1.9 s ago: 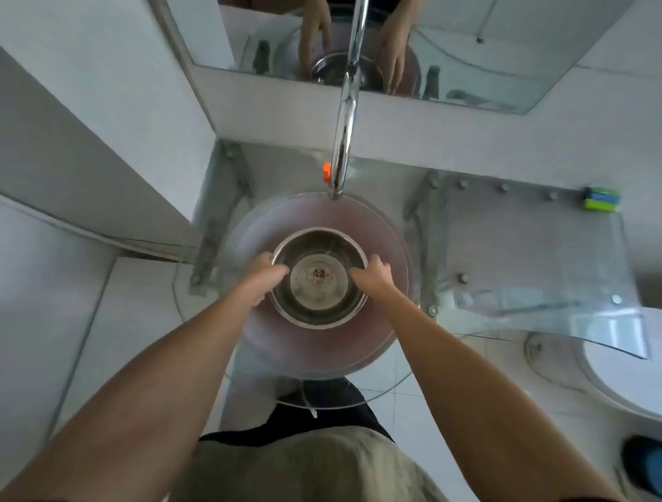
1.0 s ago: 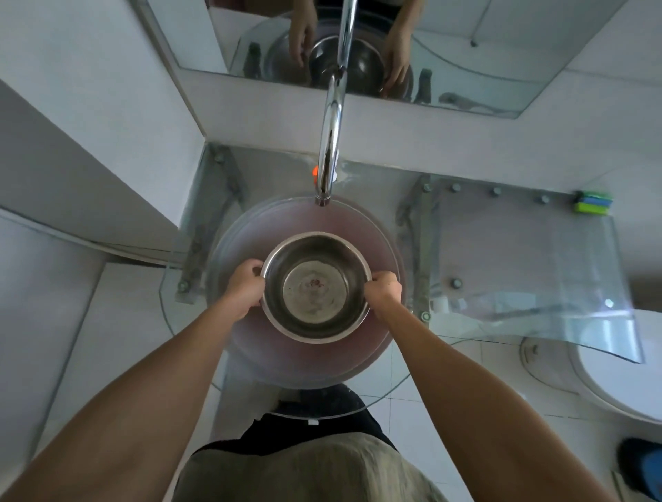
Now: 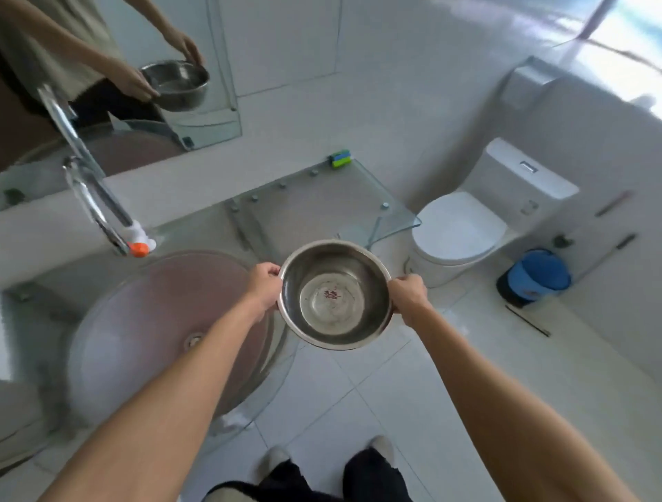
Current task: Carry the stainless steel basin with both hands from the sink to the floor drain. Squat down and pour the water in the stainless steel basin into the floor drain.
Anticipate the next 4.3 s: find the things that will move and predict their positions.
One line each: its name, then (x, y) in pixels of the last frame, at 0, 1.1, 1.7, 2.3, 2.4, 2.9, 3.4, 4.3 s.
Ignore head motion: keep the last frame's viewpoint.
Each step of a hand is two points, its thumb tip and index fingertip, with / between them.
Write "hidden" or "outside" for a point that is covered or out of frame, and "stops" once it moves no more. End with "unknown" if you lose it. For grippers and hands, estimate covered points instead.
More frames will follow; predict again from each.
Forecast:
stainless steel basin: (335, 295) (503, 256) (481, 230) (431, 258) (423, 264) (389, 294) (369, 297) (367, 297)
left hand: (278, 282)/(287, 280) (461, 236)/(471, 231) (445, 228)/(443, 226) (406, 270)/(408, 264) (400, 277)/(403, 269) (371, 307)/(373, 303) (354, 308)/(355, 305) (352, 304)/(353, 304)
right hand: (395, 292)/(385, 295) (549, 264)/(540, 269) (519, 224)/(513, 229) (454, 242)/(450, 247) (443, 247)/(440, 254) (401, 276)/(402, 277) (379, 282)/(381, 284) (377, 282)/(378, 283)

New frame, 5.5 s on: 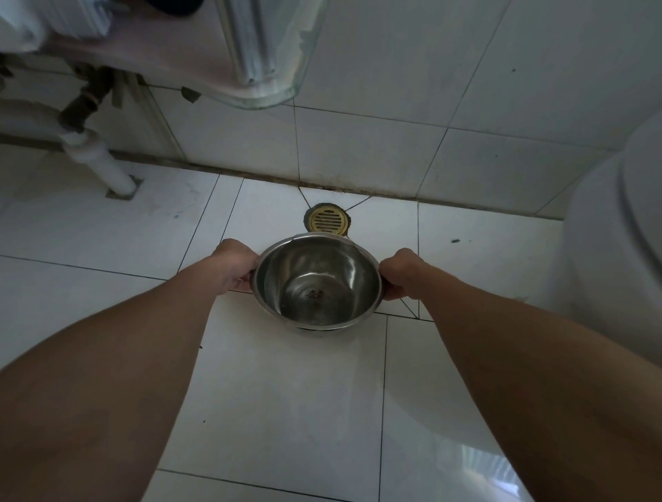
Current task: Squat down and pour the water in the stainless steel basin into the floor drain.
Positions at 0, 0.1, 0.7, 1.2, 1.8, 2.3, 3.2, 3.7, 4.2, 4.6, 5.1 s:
stainless steel basin: (318, 282) (317, 282) (318, 283) (318, 281) (318, 281) (317, 279) (319, 275) (320, 274) (319, 270) stops
left hand: (258, 268)/(265, 266) (258, 268)/(265, 266) (258, 266)/(264, 266) (259, 264)/(264, 263) (256, 264)/(261, 262) (252, 265)/(259, 263) (252, 258)/(262, 254) (254, 253)/(259, 251) (254, 250)/(260, 248) (252, 247)/(261, 247) (257, 238)/(267, 240)
right hand: (376, 273)/(377, 280) (376, 273)/(377, 281) (377, 272)/(378, 279) (377, 270)/(378, 277) (378, 267)/(379, 274) (376, 259)/(376, 267) (377, 258)/(378, 264) (377, 257)/(377, 262) (379, 254)/(380, 259) (379, 250)/(378, 256) (383, 248)/(380, 253)

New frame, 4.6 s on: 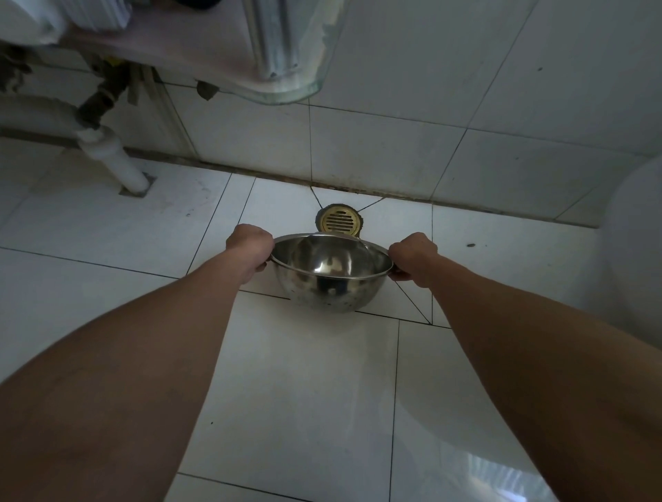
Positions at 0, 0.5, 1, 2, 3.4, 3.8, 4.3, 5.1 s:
stainless steel basin: (331, 271) (332, 268) (331, 265) (326, 255) (285, 193) (288, 186) (312, 180) (316, 186)
left hand: (264, 247)/(273, 247) (269, 238)/(279, 240) (268, 232)/(276, 236) (271, 238)/(271, 234) (280, 213)/(271, 197) (277, 212)/(276, 199) (291, 201)/(296, 190) (287, 208)/(289, 193)
right hand: (393, 253)/(392, 259) (397, 251)/(395, 256) (395, 247)/(396, 250) (385, 247)/(382, 250) (367, 238)/(371, 241) stops

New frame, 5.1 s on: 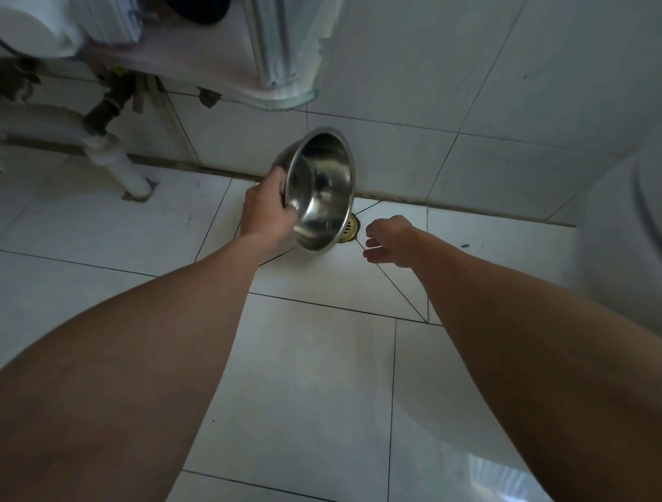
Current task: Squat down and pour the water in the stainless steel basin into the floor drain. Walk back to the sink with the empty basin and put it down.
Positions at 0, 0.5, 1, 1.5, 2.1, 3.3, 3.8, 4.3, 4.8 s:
stainless steel basin: (314, 188) (319, 234) (334, 231) (309, 244) hidden hidden hidden hidden hidden
left hand: (286, 210)/(288, 195) (276, 246)/(271, 224) (282, 234)/(280, 224) (240, 248)/(241, 252) unknown
right hand: (366, 235)/(369, 238) (390, 233)/(393, 234) (400, 232)/(397, 232) (389, 239)/(375, 239) unknown

